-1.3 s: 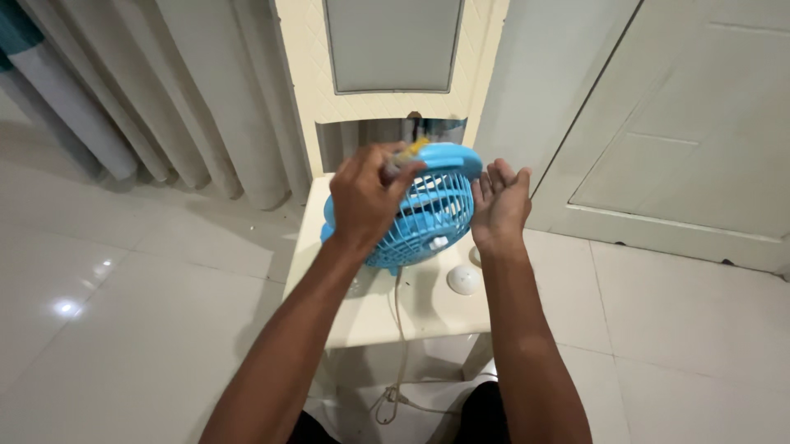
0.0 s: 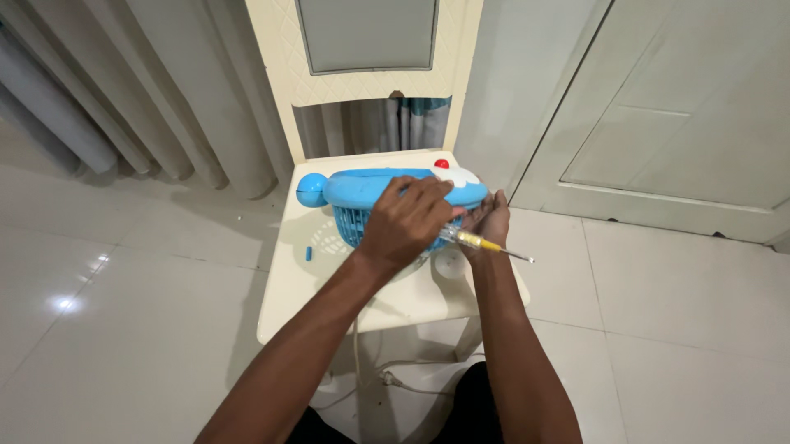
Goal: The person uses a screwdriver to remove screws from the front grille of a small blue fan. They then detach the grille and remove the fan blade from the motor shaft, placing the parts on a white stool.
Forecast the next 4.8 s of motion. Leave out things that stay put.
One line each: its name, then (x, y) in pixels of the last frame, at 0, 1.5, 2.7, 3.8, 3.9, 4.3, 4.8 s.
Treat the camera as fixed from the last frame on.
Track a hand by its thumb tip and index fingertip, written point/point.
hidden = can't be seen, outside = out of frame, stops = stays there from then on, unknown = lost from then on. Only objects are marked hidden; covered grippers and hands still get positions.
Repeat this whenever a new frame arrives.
small blue fan: (380, 205) (373, 176) (376, 170) stops
yellow and clear screwdriver: (481, 243) (324, 179) (331, 152) (325, 150) (333, 148) stops
left hand: (459, 211)/(443, 206) (329, 197)/(318, 195) (337, 180)/(329, 167) (332, 182)/(323, 158) (338, 182)/(329, 164) (339, 182)/(327, 160) (340, 182)/(329, 156)
right hand: (501, 191)/(470, 174) (374, 115)/(381, 85) (365, 114)/(374, 95) stops

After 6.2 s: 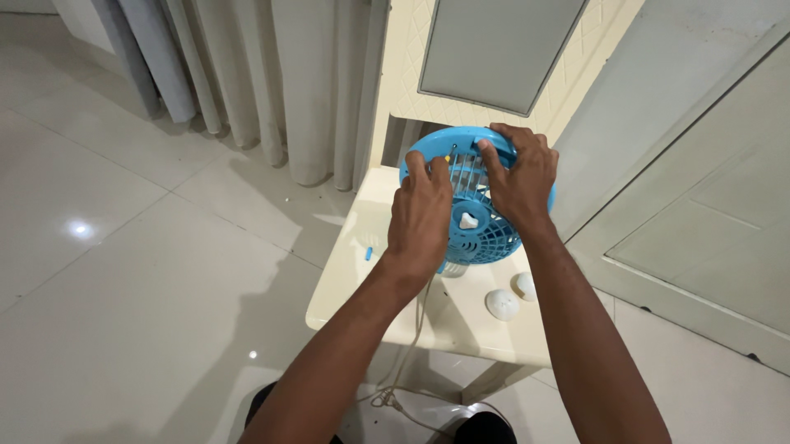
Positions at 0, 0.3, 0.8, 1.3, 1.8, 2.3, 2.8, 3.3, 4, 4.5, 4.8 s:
yellow and clear screwdriver: (444, 163) (446, 164) (445, 163) (447, 164) (448, 162) (446, 164) (447, 166) (442, 172) (392, 197) stops
left hand: (432, 199)/(434, 170) (442, 192)/(436, 170) (442, 194)/(436, 172) (434, 202)/(432, 171) (438, 202)/(435, 168) (436, 198)/(433, 166) (438, 198)/(433, 170) (445, 187)/(432, 171) (395, 213)/(389, 197) stops
right hand: (479, 142)/(492, 130) (481, 143)/(493, 129) (481, 143)/(492, 130) (481, 143)/(492, 130) (481, 143)/(494, 129) (481, 143)/(493, 129) (481, 142)/(493, 130) (480, 144)/(493, 131) (478, 145)/(491, 130) (444, 139)/(461, 119) (439, 142)/(455, 130)

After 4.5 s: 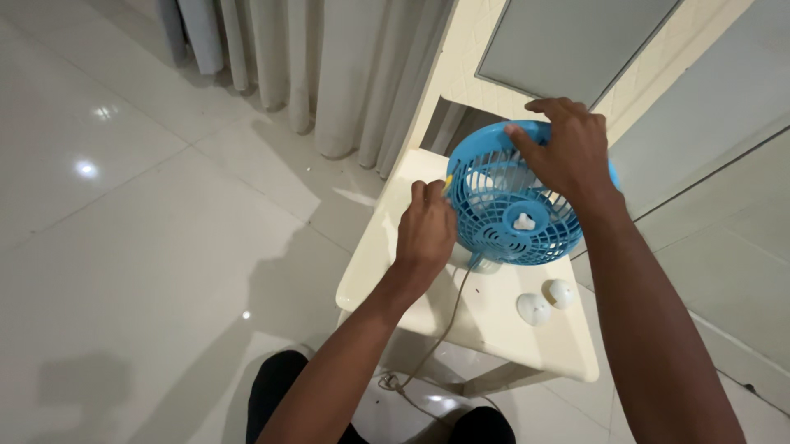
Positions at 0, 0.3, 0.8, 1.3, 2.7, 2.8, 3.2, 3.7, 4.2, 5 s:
left hand: (447, 203)/(443, 186) (446, 202)/(442, 183) (455, 182)/(447, 185) (449, 192)/(435, 188) (451, 188)/(449, 195) (445, 184)/(453, 199) (445, 182)/(453, 195) (450, 185)/(458, 197) (457, 188)/(455, 196) (458, 188)/(455, 191)
right hand: (511, 130)/(531, 111) (504, 132)/(521, 122) (508, 129)/(525, 119) (500, 134)/(522, 120) (473, 147)/(496, 128) stops

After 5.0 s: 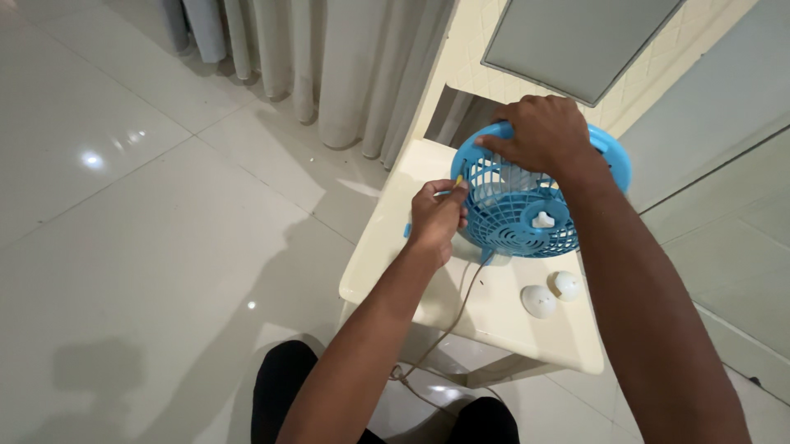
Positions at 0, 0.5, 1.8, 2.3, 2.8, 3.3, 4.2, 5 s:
small blue fan: (536, 191) (537, 192) (538, 196) (530, 204) (514, 195) (526, 191) (509, 204) (508, 204)
yellow and clear screwdriver: (458, 184) (459, 189) (444, 211) (424, 234) (440, 219) (445, 203) (439, 190) (461, 185)
left hand: (464, 183)/(461, 186) (457, 182)/(459, 186) (447, 209)/(449, 206) (428, 235)/(425, 227) (474, 230)/(454, 190) (483, 206)/(459, 184) (452, 180)/(457, 169) (498, 203)/(471, 161)
right hand: (480, 147)/(502, 127) (480, 148)/(501, 126) (484, 152)/(504, 123) (634, 197)/(639, 180) (579, 230)/(573, 213) (592, 228)/(577, 215) (527, 280)/(550, 256) (489, 285)/(511, 263)

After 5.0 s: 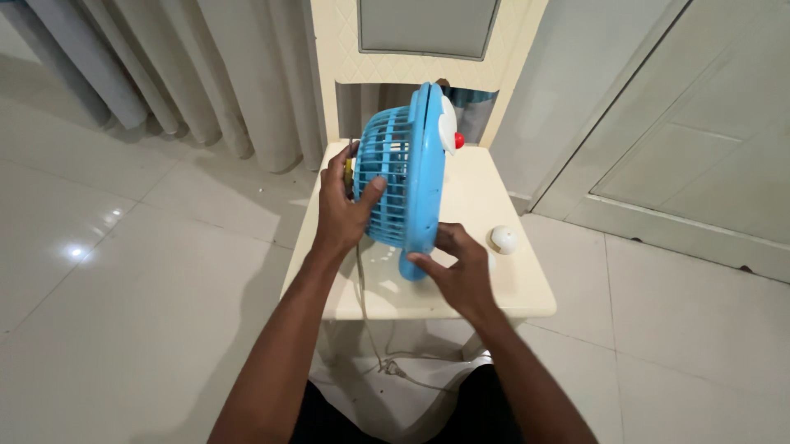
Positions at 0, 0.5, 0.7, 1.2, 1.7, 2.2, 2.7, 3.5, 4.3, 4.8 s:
small blue fan: (401, 175) (390, 175) (392, 173) (393, 172) (406, 170) (428, 166) (438, 155) stops
yellow and clear screwdriver: (348, 173) (332, 158) (329, 159) (336, 170) (343, 167) (374, 188) (435, 232) (467, 229) (474, 221) (469, 226)
blue front fan grille: (437, 160) (420, 177) (422, 177) (421, 175) (432, 160) hidden hidden hidden hidden (507, 138)
left hand: (382, 179)/(355, 145) (347, 156)/(351, 148) (347, 157)/(351, 151) (354, 163)/(352, 150) (370, 170)/(355, 150) (411, 211)/(384, 178) (431, 257)/(439, 216) (458, 253)/(458, 233) (460, 247)/(463, 234) (473, 238)/(460, 232)
right hand: (410, 258)/(428, 229) (362, 249)/(390, 226) (361, 247)/(388, 225) (372, 248)/(399, 224) (401, 247)/(422, 217) (483, 227)/(482, 200) (517, 206)/(491, 186) stops

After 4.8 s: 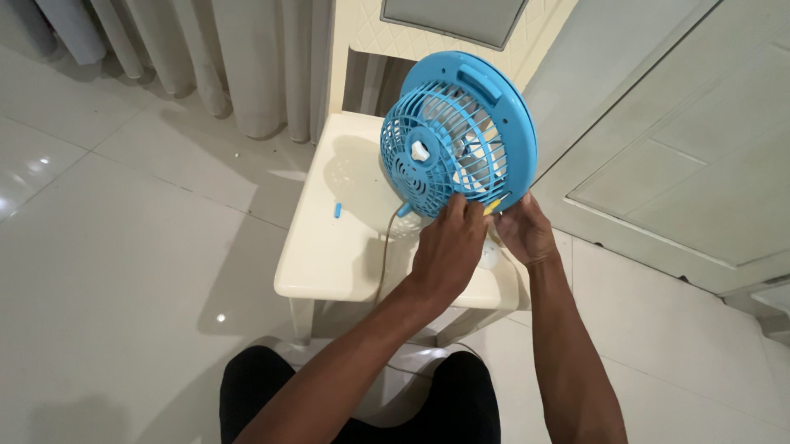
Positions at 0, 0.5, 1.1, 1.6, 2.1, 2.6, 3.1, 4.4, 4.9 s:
small blue fan: (457, 138) (457, 141) (455, 141) (455, 145) (454, 144) (456, 142) (454, 144) (435, 145) (427, 144)
yellow and clear screwdriver: (488, 210) (492, 206) (483, 210) (480, 214) (480, 212) (482, 209) (478, 211) (420, 207) (407, 212)
blue front fan grille: (525, 130) (525, 133) (523, 134) (522, 139) (521, 139) (524, 138) (520, 140) (488, 140) (501, 146)
left hand: (489, 222)/(477, 215) (494, 223)/(482, 216) (481, 227)/(468, 217) (480, 227)/(466, 218) (481, 226)/(465, 216) (477, 220)/(462, 216) (463, 224)/(462, 217) (413, 220)/(414, 197) (418, 220)/(402, 192)
right hand: (528, 194)/(504, 176) (529, 194)/(502, 174) (529, 202)/(498, 180) (525, 209)/(497, 188) (523, 209)/(494, 185) (523, 202)/(496, 184) (517, 212)/(492, 188) (475, 213)/(459, 191) (497, 201)/(498, 175)

